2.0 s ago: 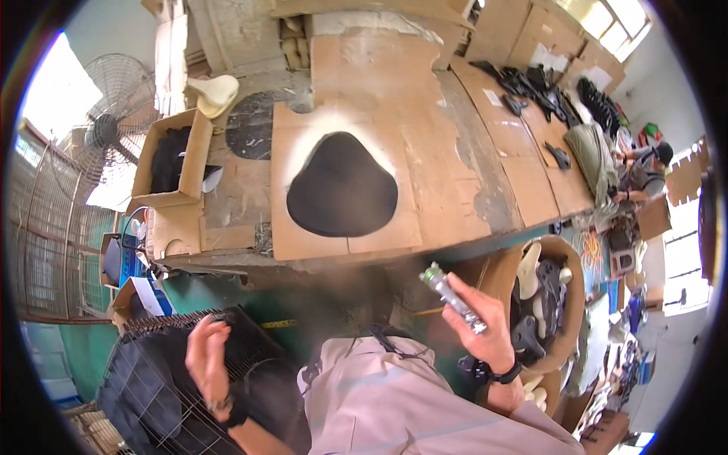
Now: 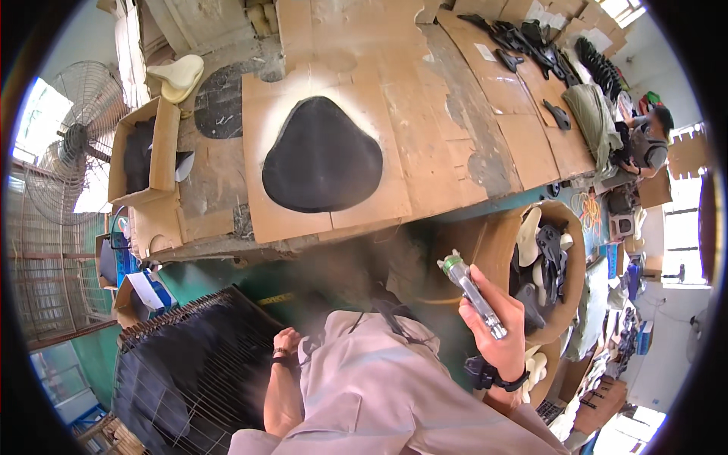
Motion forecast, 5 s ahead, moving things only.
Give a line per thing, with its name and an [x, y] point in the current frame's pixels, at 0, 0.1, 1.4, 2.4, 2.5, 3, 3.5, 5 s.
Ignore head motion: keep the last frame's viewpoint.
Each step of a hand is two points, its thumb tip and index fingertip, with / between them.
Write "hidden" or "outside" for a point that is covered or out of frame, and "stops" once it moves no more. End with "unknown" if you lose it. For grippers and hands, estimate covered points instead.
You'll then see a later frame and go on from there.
metal spray gun: [471, 293] [467, 292] [447, 301] [469, 315] [463, 309] [433, 296] [368, 295] [385, 165]
black saddle cover: [322, 159] [322, 159] [322, 159] [322, 159] [319, 160] [246, 183] [195, 279] outside
black saddle cover: hidden hidden hidden hidden hidden [312, 195] [264, 236] [288, 207]
left hand: [295, 331]/[296, 330] [292, 325]/[292, 322] [280, 247]/[280, 243] [280, 191]/[276, 189] [278, 187]/[276, 187] [210, 214]/[209, 183] [179, 295]/[175, 265] outside
right hand: [464, 308]/[473, 269] [461, 307]/[472, 265] [444, 322]/[451, 283] [465, 328]/[473, 289] [461, 325]/[468, 287] [434, 315]/[428, 278] [376, 309]/[353, 280] [299, 193]/[300, 188]

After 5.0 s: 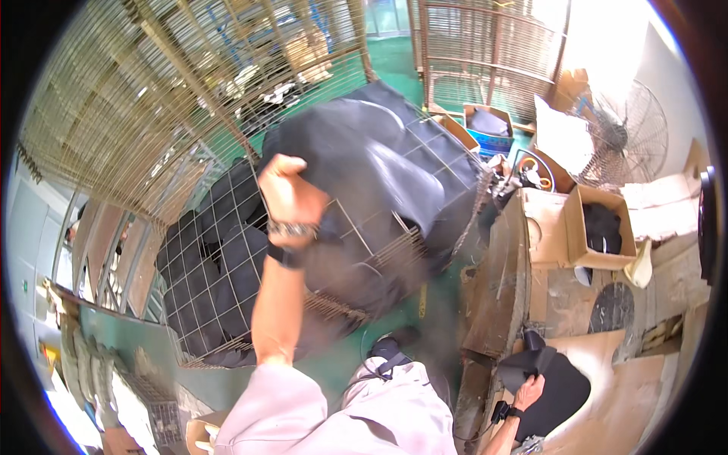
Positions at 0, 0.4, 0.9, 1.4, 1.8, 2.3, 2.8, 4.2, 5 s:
black saddle cover: [353, 159] [234, 165] [230, 201] [302, 169] hidden hidden hidden hidden hidden
black saddle cover: [524, 364] [527, 366] [526, 369] [555, 369] [536, 393] [518, 397] [531, 393] [545, 409] [553, 396]
left hand: [290, 160]/[309, 133] [193, 184]/[194, 173] [204, 237]/[198, 233] [305, 207]/[312, 196] [529, 389]/[537, 370] [543, 401]/[562, 381] [557, 386]/[577, 366] [554, 400]/[569, 403] [545, 372]/[553, 361]
right hand: [533, 377]/[535, 377] [539, 376]/[539, 380] [539, 378]/[540, 380] [571, 384]/[574, 372] [541, 424]/[550, 411] [519, 420]/[512, 398] [507, 414]/[508, 409] [540, 436]/[537, 429] [544, 418]/[536, 419]

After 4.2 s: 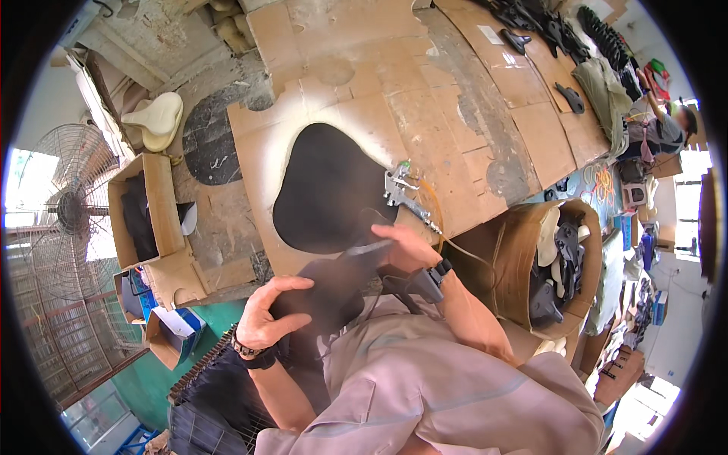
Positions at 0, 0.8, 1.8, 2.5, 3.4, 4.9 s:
metal spray gun: [405, 193] [405, 193] [418, 186] [485, 314] [515, 353] [520, 341]
black saddle cover: [330, 287] [329, 192] stops
left hand: [306, 321]/[304, 284] [302, 222]/[288, 213] [335, 239]/[319, 214] [355, 233]/[335, 210] [342, 245]/[332, 236] [324, 311]/[321, 312]
right hand: [379, 225]/[370, 227] [359, 197]/[364, 204] [426, 205]/[431, 198] [486, 334]/[494, 294] [504, 360]/[516, 327] [511, 347]/[520, 315]

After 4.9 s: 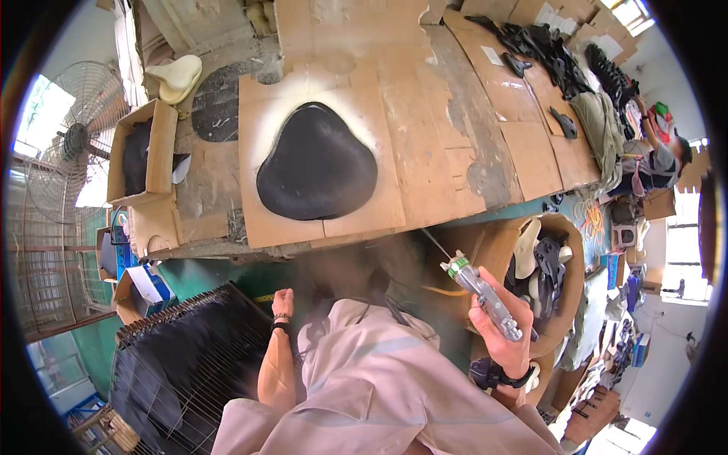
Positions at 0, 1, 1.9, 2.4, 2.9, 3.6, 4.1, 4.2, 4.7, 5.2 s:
metal spray gun: [481, 295] [470, 305] [480, 333] [464, 314] [472, 332] [436, 310] [400, 341] [388, 354] [338, 398] [326, 407]
black saddle cover: [316, 166] [316, 166] [316, 166] [316, 166] [321, 165] [215, 336] outside outside outside outside
left hand: [290, 288]/[286, 291] [293, 297]/[293, 300] [284, 274]/[280, 272] [277, 213]/[269, 207] [280, 200]/[274, 198] [208, 363]/[206, 344] outside outside unknown
right hand: [473, 310]/[483, 273] [463, 324]/[472, 282] [475, 346]/[482, 308] [458, 336]/[464, 299] [466, 343]/[478, 310] [438, 322]/[429, 293] [408, 351]/[388, 337] [397, 362]/[375, 352] [350, 400]/[327, 397] [332, 407]/[314, 406]

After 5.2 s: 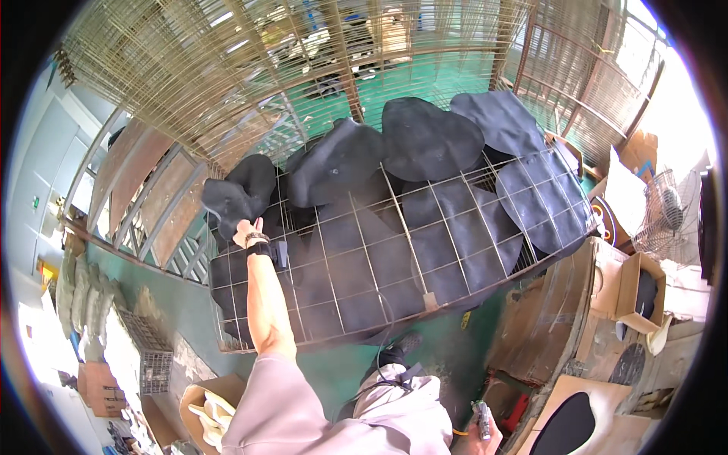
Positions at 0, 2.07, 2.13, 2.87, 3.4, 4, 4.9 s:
metal spray gun: [482, 420] outside outside outside outside outside outside
left hand: [236, 221]/[235, 222] [474, 349]/[474, 344] [474, 349]/[474, 344] [480, 355]/[477, 350] [466, 344]/[465, 339] [475, 351]/[474, 347] [475, 352]/[474, 347]
right hand: [479, 425]/[485, 408] outside outside outside outside outside outside

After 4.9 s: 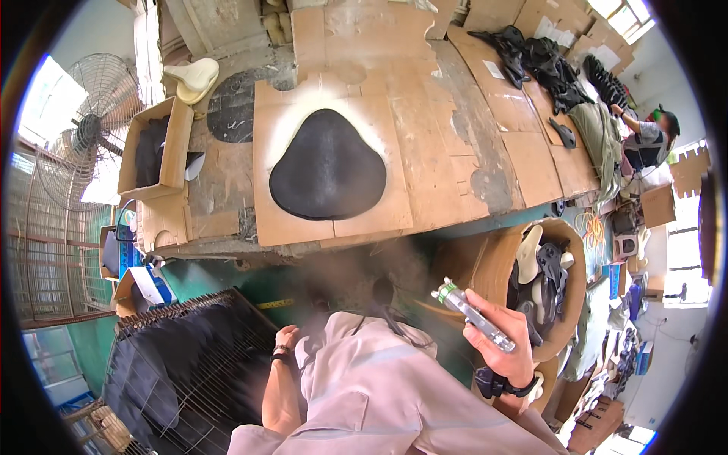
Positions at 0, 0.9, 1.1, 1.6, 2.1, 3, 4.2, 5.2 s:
metal spray gun: [472, 315] [460, 331] [477, 344] [466, 332] [446, 309] [362, 350] [361, 359] [461, 296]
black saddle cover: [328, 169] [328, 169] [328, 169] [330, 166] [215, 158] outside outside hidden
left hand: [298, 327]/[296, 326] [283, 223]/[279, 218] [294, 205]/[285, 201] [284, 185]/[283, 184] [187, 223]/[189, 192] unknown
right hand: [469, 329]/[473, 291] [459, 342]/[469, 309] [470, 355]/[482, 323] [458, 342]/[470, 314] [445, 320]/[447, 290] [374, 353]/[346, 349] [370, 364]/[344, 362] [458, 310]/[461, 275]

